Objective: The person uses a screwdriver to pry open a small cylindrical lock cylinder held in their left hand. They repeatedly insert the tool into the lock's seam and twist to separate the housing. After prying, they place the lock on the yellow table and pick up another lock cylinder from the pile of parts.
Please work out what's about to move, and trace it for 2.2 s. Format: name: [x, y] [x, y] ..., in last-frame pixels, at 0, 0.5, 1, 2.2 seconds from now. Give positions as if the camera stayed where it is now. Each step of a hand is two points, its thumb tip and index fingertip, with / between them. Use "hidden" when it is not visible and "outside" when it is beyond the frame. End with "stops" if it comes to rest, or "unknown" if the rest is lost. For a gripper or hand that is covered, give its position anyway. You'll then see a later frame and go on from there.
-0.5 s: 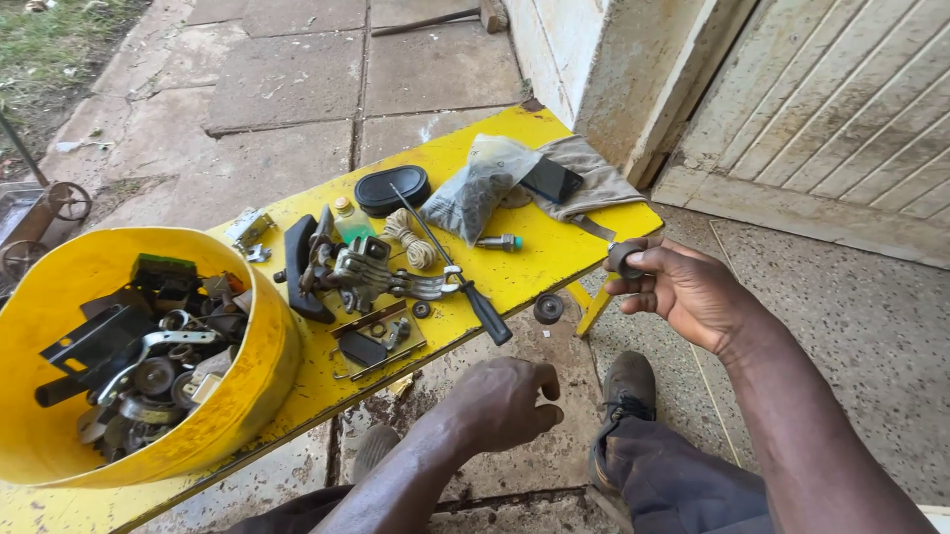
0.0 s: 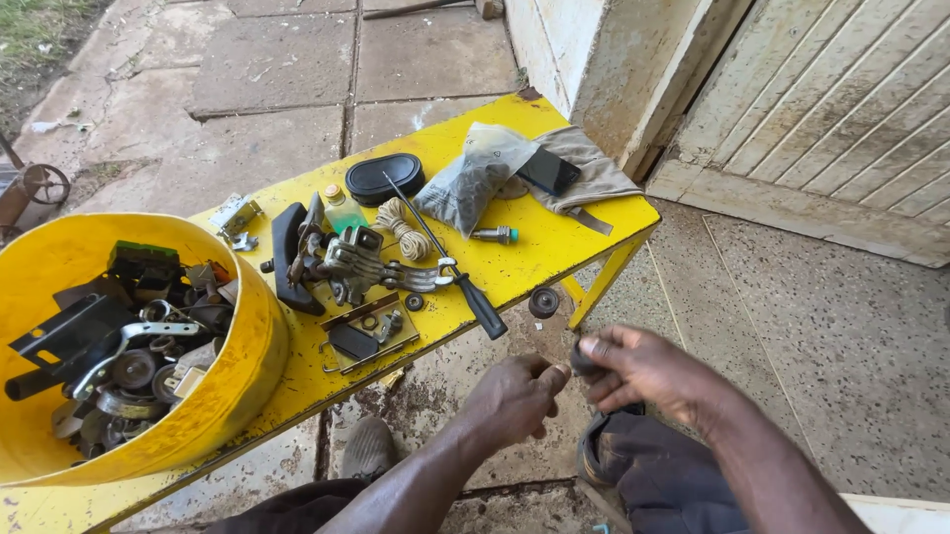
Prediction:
small dark cylindrical part: [586, 357] [543, 363] [529, 364] [588, 331]
left hand: [567, 364]/[561, 392] [529, 354]/[526, 371] [518, 357]/[526, 377] [552, 374]/[550, 380]
right hand: [590, 352]/[581, 354] [541, 365]/[536, 362] [535, 364]/[525, 364] [593, 327]/[582, 332]

